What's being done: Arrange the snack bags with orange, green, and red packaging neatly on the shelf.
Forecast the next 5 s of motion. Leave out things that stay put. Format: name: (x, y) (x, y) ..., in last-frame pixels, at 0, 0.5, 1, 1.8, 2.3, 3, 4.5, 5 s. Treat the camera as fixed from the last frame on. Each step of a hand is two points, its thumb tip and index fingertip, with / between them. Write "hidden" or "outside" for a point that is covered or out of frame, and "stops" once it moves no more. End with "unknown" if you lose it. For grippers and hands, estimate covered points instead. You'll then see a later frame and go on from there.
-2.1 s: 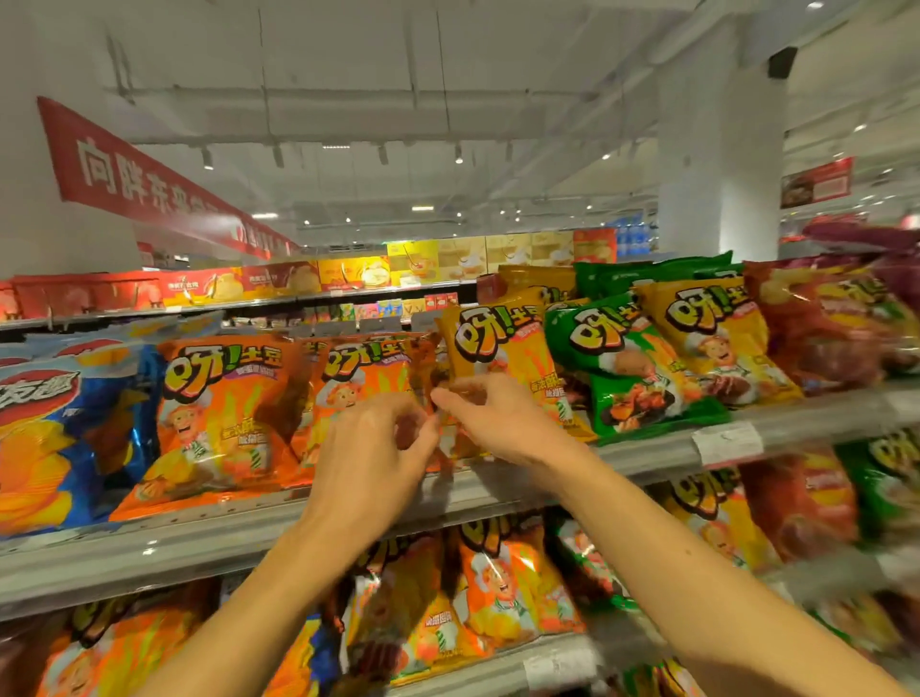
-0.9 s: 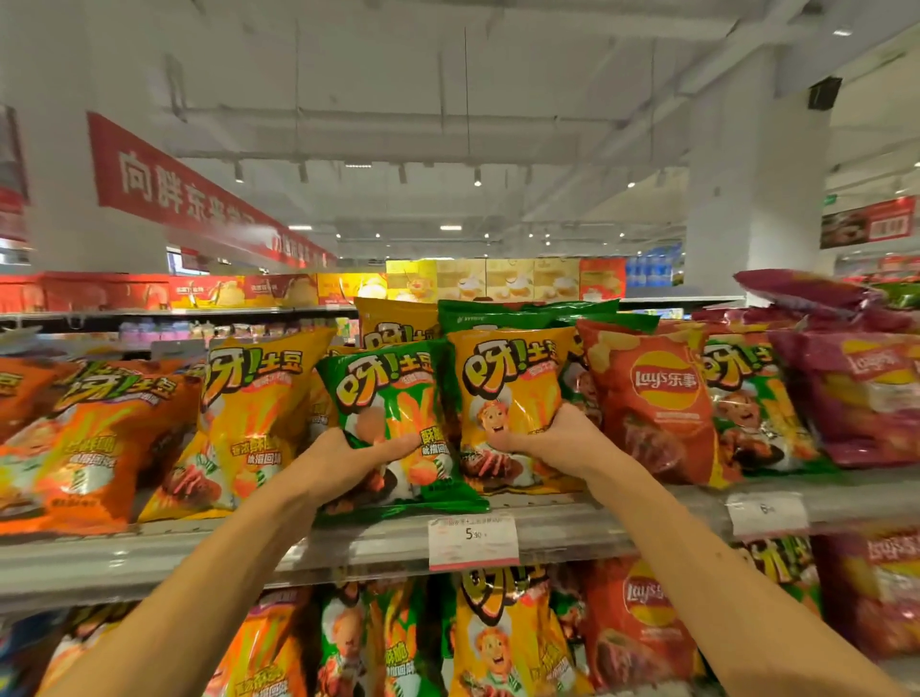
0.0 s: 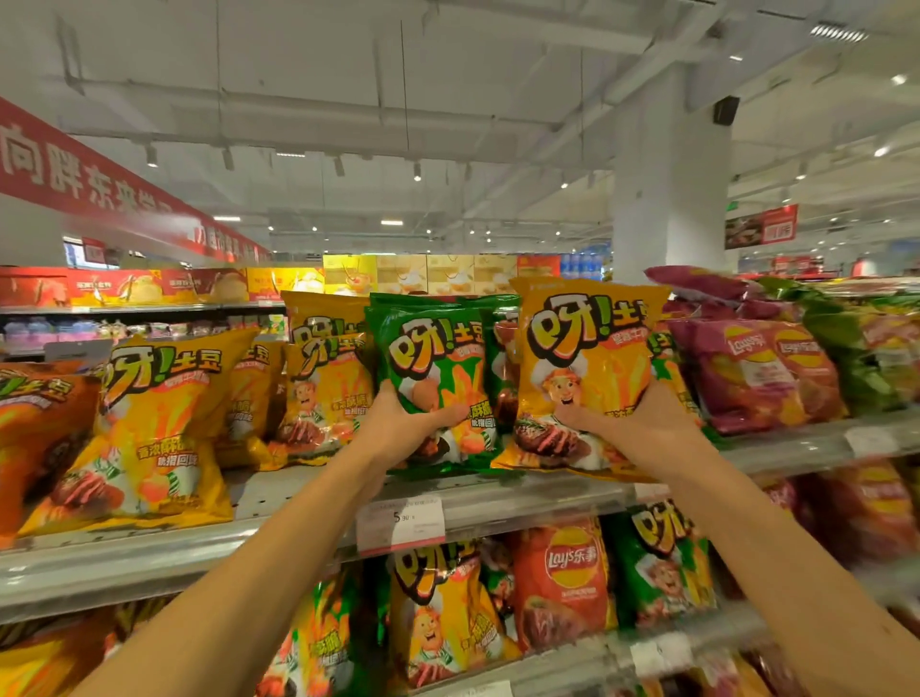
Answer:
yellow Ya! Tudou snack bag: (586, 377) (572, 392) (415, 354) (313, 408) stops
red Lay's chip bag: (572, 384) (572, 384) (572, 384) (572, 384) (572, 384) (582, 385) (584, 355) (643, 373)
green Ya! Tudou snack bag: (671, 374) (671, 374) (671, 374) (671, 374) (671, 374) (657, 382) (678, 349) (813, 354)
left hand: (468, 400)/(415, 372) (476, 398)/(399, 387) (314, 456)/(297, 459) (253, 495)/(222, 501) (385, 471)/(371, 482) (628, 396)/(527, 389) (625, 375)/(569, 375) (695, 393)/(617, 389)
right hand: (555, 409)/(586, 386) (543, 428)/(574, 387) (371, 397)/(435, 355) (265, 445)/(348, 419) (395, 420)/(402, 405) (664, 394)/(687, 371) (671, 372)/(675, 354) (796, 384)/(809, 367)

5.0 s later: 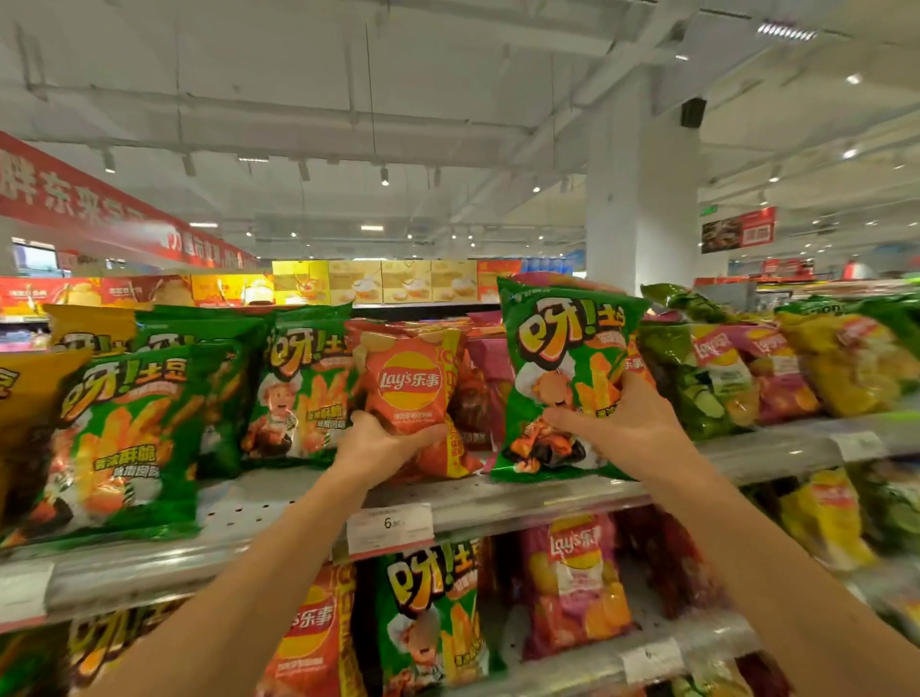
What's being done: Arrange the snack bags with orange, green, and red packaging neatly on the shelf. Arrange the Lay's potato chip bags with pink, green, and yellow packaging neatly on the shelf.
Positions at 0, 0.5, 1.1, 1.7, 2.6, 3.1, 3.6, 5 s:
green Ya! Tudou snack bag: (568, 379) (516, 392) (314, 394) (293, 416) stops
pink Lay's chip bag: (492, 377) (492, 377) (492, 377) (492, 377) (547, 394) (550, 398) (553, 378) (610, 385)
red Lay's chip bag: (622, 388) (622, 388) (622, 388) (622, 388) (622, 388) (628, 387) (617, 388) (738, 381)
left hand: (449, 424)/(398, 415) (450, 439)/(406, 424) (227, 516)/(208, 526) (236, 503)/(229, 496) (571, 428)/(500, 390) (594, 413)/(537, 410) (600, 405)/(522, 381) (658, 393)/(555, 392)
right hand: (543, 416)/(570, 394) (495, 426)/(534, 389) (282, 428)/(349, 393) (239, 456)/(328, 421) (659, 407)/(666, 405) (613, 408)/(602, 402) (606, 412)/(599, 398) (738, 409)/(730, 366)

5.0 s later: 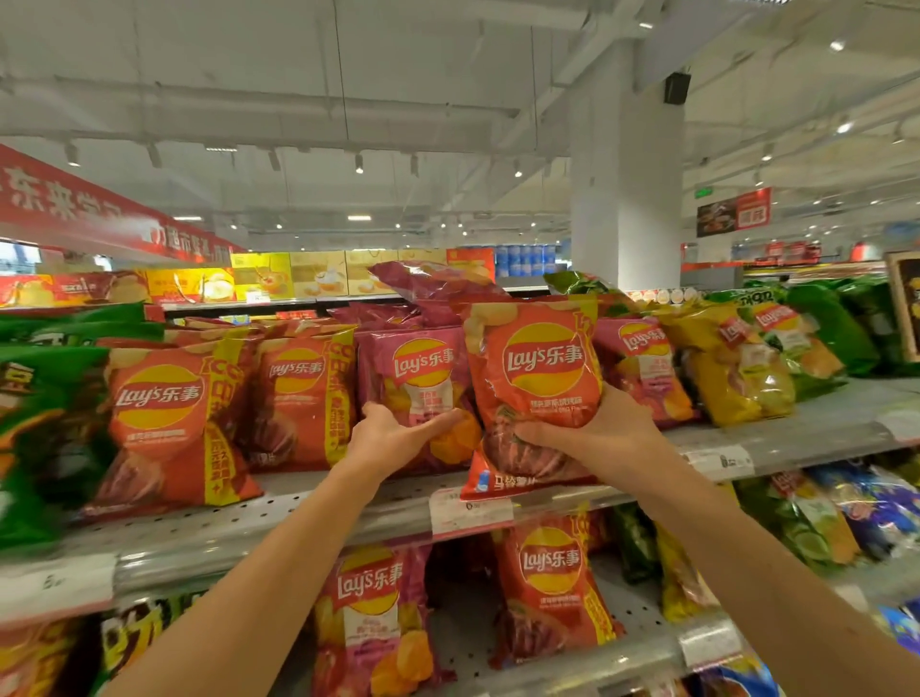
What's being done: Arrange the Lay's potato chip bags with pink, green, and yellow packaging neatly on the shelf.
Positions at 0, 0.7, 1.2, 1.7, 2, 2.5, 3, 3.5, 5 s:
red Lay's chip bag: (536, 394) (313, 393) (297, 413) (280, 418) stops
green cucumber Lay's chip bag: (551, 379) (551, 379) (551, 379) (551, 379) (551, 379) (539, 388) (543, 387) (596, 377) (658, 374)
pink Lay's chip bag: (643, 369) (643, 369) (643, 369) (643, 369) (643, 369) (648, 370) (644, 367) (745, 342) (548, 382)
left hand: (460, 407)/(370, 403) (249, 506)/(216, 500) (251, 503)/(213, 512) (418, 458)/(405, 473) (566, 410)/(508, 383) (603, 401)/(565, 400) (596, 403)/(561, 390) (645, 390)/(574, 379) (570, 449)/(553, 455)
right hand: (510, 431)/(540, 374) (270, 431)/(354, 393) (229, 453)/(320, 418) (429, 407)/(432, 410) (639, 396)/(641, 400) (638, 385)/(646, 384) (636, 385)/(640, 371) (730, 362)/(733, 346) (531, 404)/(552, 398)

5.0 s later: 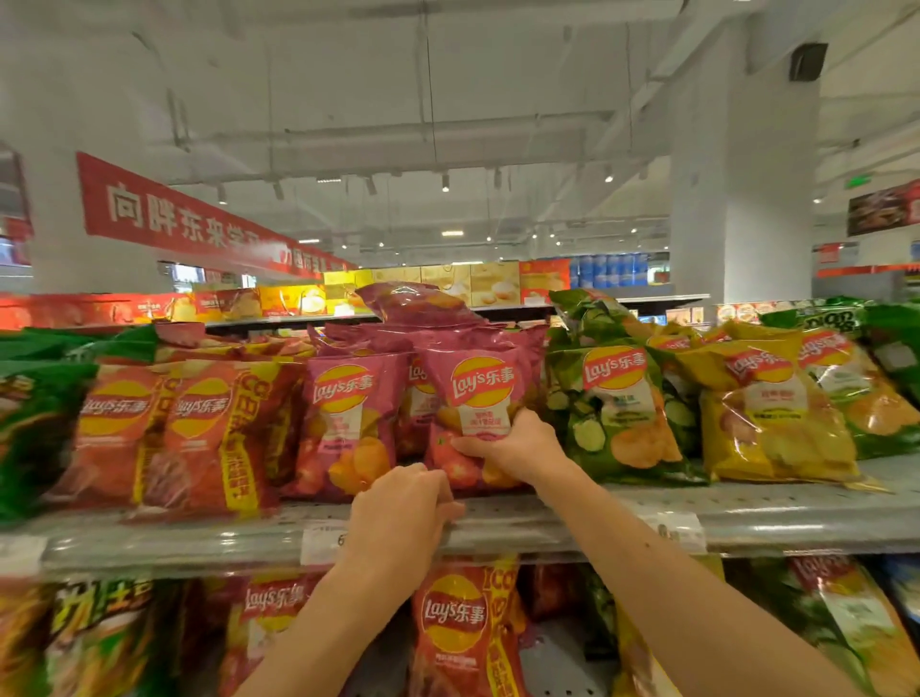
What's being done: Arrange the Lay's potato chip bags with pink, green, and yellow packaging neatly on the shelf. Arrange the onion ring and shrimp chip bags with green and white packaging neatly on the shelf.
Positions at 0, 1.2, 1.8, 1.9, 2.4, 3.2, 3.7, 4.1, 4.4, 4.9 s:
pink Lay's chip bag: (479, 414) (533, 418) (533, 418) (533, 418) (533, 418) (533, 418) (533, 418) (533, 418) (533, 418) hidden
yellow Lay's chip bag: (769, 407) (693, 407) (663, 416) (659, 415) (687, 396) (682, 393) (700, 384) stops
green cucumber Lay's chip bag: (855, 388) (855, 388) (864, 388) (874, 390) outside outside (798, 389) (798, 397) (847, 406) hidden
left hand: (467, 493)/(452, 496) (852, 426)/(704, 395) (833, 432)/(711, 416) (833, 431)/(705, 415) (834, 414)/(745, 396) (830, 404)/(744, 398) (822, 479)/(778, 495) (823, 480)/(782, 483) outside outside
right hand: (450, 438)/(491, 432) (905, 410)/outside (854, 428)/(835, 405) (866, 432)/(845, 411) outside outside (756, 438)/(761, 411) (756, 447)/(749, 433) outside outside

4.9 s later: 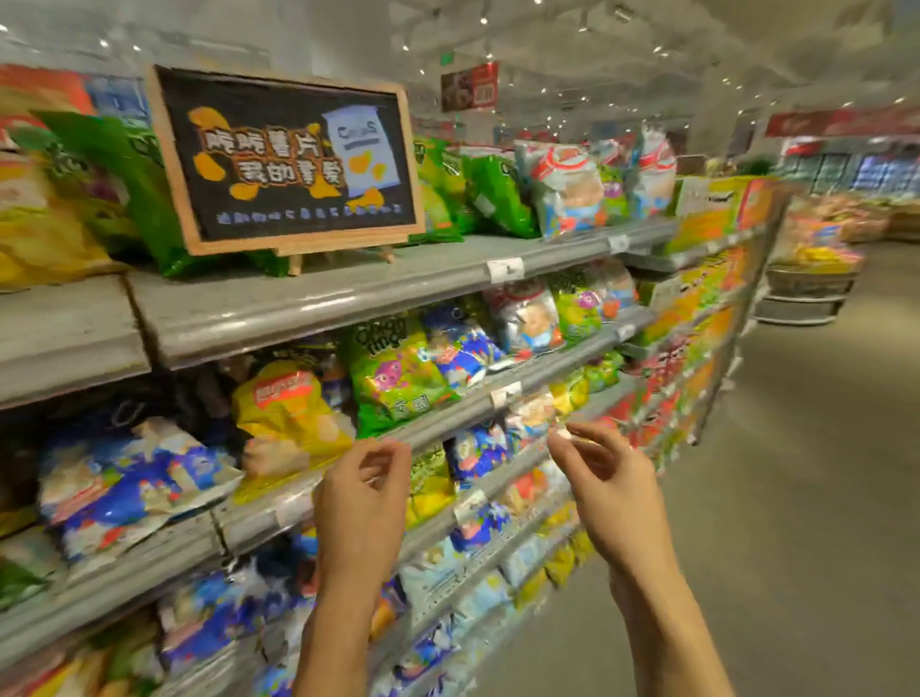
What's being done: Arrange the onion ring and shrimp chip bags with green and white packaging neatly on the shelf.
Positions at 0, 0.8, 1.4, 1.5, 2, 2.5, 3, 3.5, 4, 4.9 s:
white shrimp flakes bag: (563, 188) (563, 188) (563, 188) (565, 191) (556, 194) (560, 170) (592, 188) stops
green onion rings bag: (611, 187) (611, 187) (611, 187) (610, 187) (599, 190) (642, 171) (686, 182) (621, 157) (559, 190) (562, 191)
left hand: (405, 451)/(410, 454) (641, 316)/(639, 316) (589, 210)/(563, 197) (581, 209)/(545, 199) (576, 206)/(557, 211) (583, 188)/(568, 188) (624, 196)/(595, 204) (585, 212)/(572, 235) (569, 235)/(556, 234) (591, 342)/(584, 339)
right hand: (545, 441)/(552, 428) (716, 317)/(718, 315) (634, 212)/(635, 209) (619, 205)/(623, 199) (598, 205)/(593, 200) (645, 187)/(636, 172) (683, 201)/(676, 187) (624, 177)/(620, 162) (566, 204)/(558, 195) (620, 315)/(623, 308)

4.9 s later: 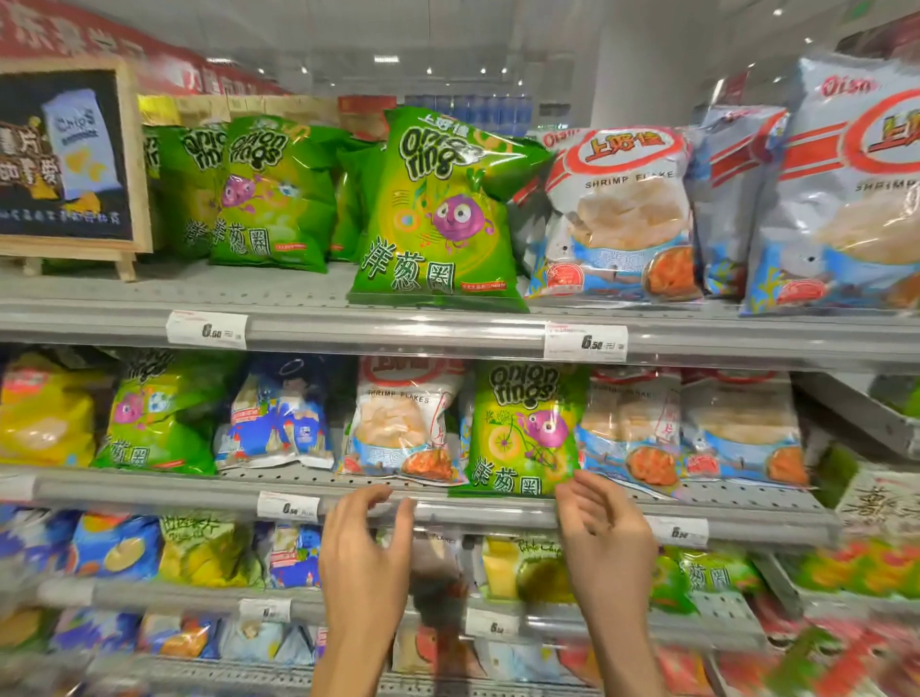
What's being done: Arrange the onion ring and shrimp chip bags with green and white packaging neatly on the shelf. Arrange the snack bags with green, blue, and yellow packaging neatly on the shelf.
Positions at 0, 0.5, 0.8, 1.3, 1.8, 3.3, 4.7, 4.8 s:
white shrimp flakes bag: (405, 420) (405, 420) (407, 418) (405, 420) (465, 422) (534, 428) stops
green onion rings bag: (523, 428) (523, 428) (524, 432) (520, 433) (631, 441) (392, 421) (416, 425) (416, 425)
left hand: (406, 507)/(394, 495) (402, 523)/(382, 511) (396, 444)/(361, 418) (407, 447)/(393, 424) (475, 450)/(439, 421) (254, 484)/(258, 488) (139, 436)/(147, 423) (121, 427)/(112, 410)
right hand: (558, 492)/(566, 480) (555, 510)/(582, 493) (516, 463)/(568, 438) (506, 453)/(531, 433) (601, 461)/(638, 448) (364, 427)/(429, 412) (311, 431)/(332, 407) (276, 421)/(318, 398)

